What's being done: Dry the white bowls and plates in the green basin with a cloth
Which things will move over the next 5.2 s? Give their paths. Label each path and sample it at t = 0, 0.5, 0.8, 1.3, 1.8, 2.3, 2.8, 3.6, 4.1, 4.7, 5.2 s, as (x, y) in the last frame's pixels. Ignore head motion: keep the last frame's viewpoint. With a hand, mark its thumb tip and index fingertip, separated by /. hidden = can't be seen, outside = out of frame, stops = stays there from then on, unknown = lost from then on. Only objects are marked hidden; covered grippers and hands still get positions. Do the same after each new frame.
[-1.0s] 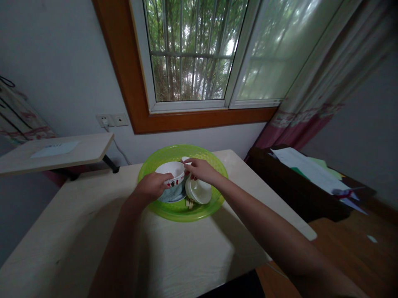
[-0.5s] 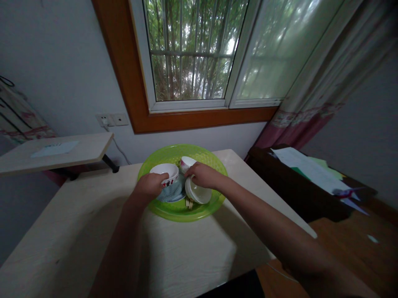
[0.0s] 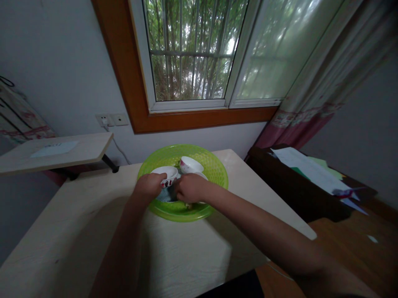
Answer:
white bowl with dark red pattern: (165, 176) (166, 175) (167, 175) (166, 176) (167, 177) (167, 178) (166, 178) (166, 178) (162, 185) stops
white bowl with pink flowers: (191, 166) (191, 166) (191, 166) (191, 166) (191, 166) (191, 166) (183, 168) (184, 160) (166, 159) (164, 161) (167, 164)
gray-blue cloth: (169, 193) (167, 192) (175, 199) (202, 162) (188, 166) (190, 167) (193, 164) (203, 169) (171, 161) (167, 164) (185, 155)
left hand: (161, 184)/(163, 183) (162, 183)/(162, 181) (161, 183)/(162, 181) (163, 187)/(163, 187) (165, 185)/(167, 183) (166, 183)/(167, 181) (166, 183)/(167, 182) (163, 173)/(164, 174) (167, 161)/(163, 157) (158, 164)/(159, 156) (156, 162)/(157, 156)
right hand: (178, 194)/(181, 195) (175, 200)/(181, 204) (178, 195)/(184, 200) (205, 160)/(202, 157) (195, 179)/(189, 174) (194, 173)/(195, 174) (192, 160)/(194, 164) (190, 158)/(189, 161) (174, 175)/(173, 174) (174, 172)/(171, 170) (191, 152)/(183, 147)

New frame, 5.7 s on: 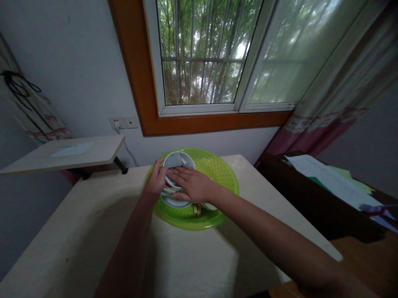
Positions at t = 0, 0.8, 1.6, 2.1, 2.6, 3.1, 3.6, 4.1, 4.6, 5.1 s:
white bowl with pink flowers: (179, 169) (178, 170) (181, 171) (182, 171) (183, 171) (183, 171) (183, 170) (184, 170) (183, 171) (190, 173)
gray-blue cloth: (175, 163) (174, 170) (180, 170) (180, 169) (182, 174) (182, 173) (181, 174) (182, 175) (184, 173) (185, 171)
left hand: (167, 166)/(168, 160) (166, 165)/(167, 159) (168, 165)/(170, 160) (171, 166)/(173, 161) (172, 166)/(173, 160) (172, 165)/(173, 159) (173, 165)/(173, 160) (174, 164)/(174, 160) (173, 164)/(172, 160) (178, 166)/(181, 162)
right hand: (173, 198)/(168, 174) (169, 202)/(164, 180) (176, 198)/(177, 186) (175, 190)/(173, 172) (180, 193)/(182, 190) (184, 191)/(181, 185) (186, 190)/(181, 188) (186, 193)/(180, 190) (184, 188)/(186, 190) (181, 193)/(176, 174)

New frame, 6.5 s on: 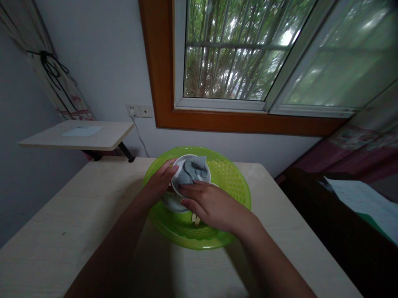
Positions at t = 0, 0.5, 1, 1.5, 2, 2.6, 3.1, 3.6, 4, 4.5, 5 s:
gray-blue cloth: (193, 171) (203, 169) (182, 187) (188, 177) (196, 167) (190, 171) (194, 178) (188, 170) (187, 175) (198, 166) (190, 179)
right hand: (181, 201)/(176, 195) (185, 192)/(188, 177) (180, 197)/(179, 180) (184, 198)/(173, 188) (187, 188)/(189, 174) (184, 191)/(177, 188) (190, 188)/(193, 190) (196, 180)/(189, 175) (194, 189)/(185, 186) (186, 192)/(185, 171) (182, 198)/(183, 189)

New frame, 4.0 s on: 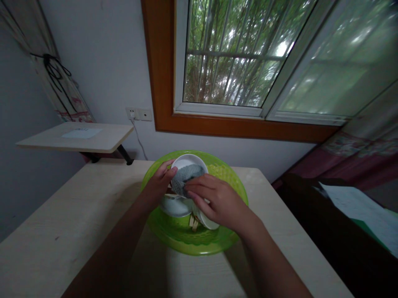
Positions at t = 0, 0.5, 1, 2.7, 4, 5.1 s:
gray-blue cloth: (185, 179) (196, 170) (188, 183) (192, 175) (191, 177) (183, 185)
right hand: (192, 193)/(183, 190) (184, 196)/(183, 175) (180, 202)/(181, 193) (181, 207)/(179, 181) (185, 204)/(180, 180) (180, 204)/(175, 190)

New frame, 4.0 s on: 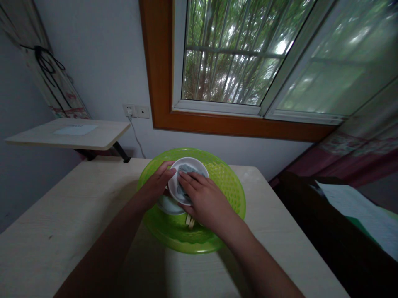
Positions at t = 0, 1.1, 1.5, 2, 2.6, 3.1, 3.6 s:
white bowl with pink flowers: (188, 180) (187, 175) (189, 178) (189, 178) (187, 175) stops
gray-blue cloth: (188, 175) (180, 183) (184, 175) (189, 176) (183, 184) (188, 176) (187, 177)
left hand: (175, 169)/(178, 165) (173, 166)/(175, 161) (176, 167)/(178, 164) (177, 168)/(178, 164) (176, 166)/(176, 160) (174, 167)/(173, 158) (177, 168)/(171, 155)
right hand: (182, 202)/(177, 178) (177, 202)/(172, 188) (173, 208)/(172, 179) (178, 200)/(183, 176) (177, 199)/(178, 190) (180, 199)/(181, 183) (179, 204)/(179, 184)

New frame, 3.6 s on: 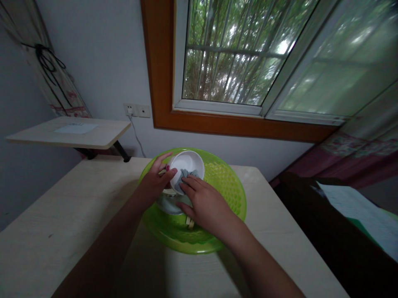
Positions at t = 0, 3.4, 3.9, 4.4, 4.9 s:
white bowl with pink flowers: (187, 172) hidden (177, 177) stops
gray-blue cloth: (187, 177) (182, 184) (179, 182) (182, 180) (182, 183)
right hand: (179, 204)/(179, 184) (191, 190)/(183, 181) (189, 194)/(185, 187) (193, 183)/(187, 175) (194, 183)/(188, 181)

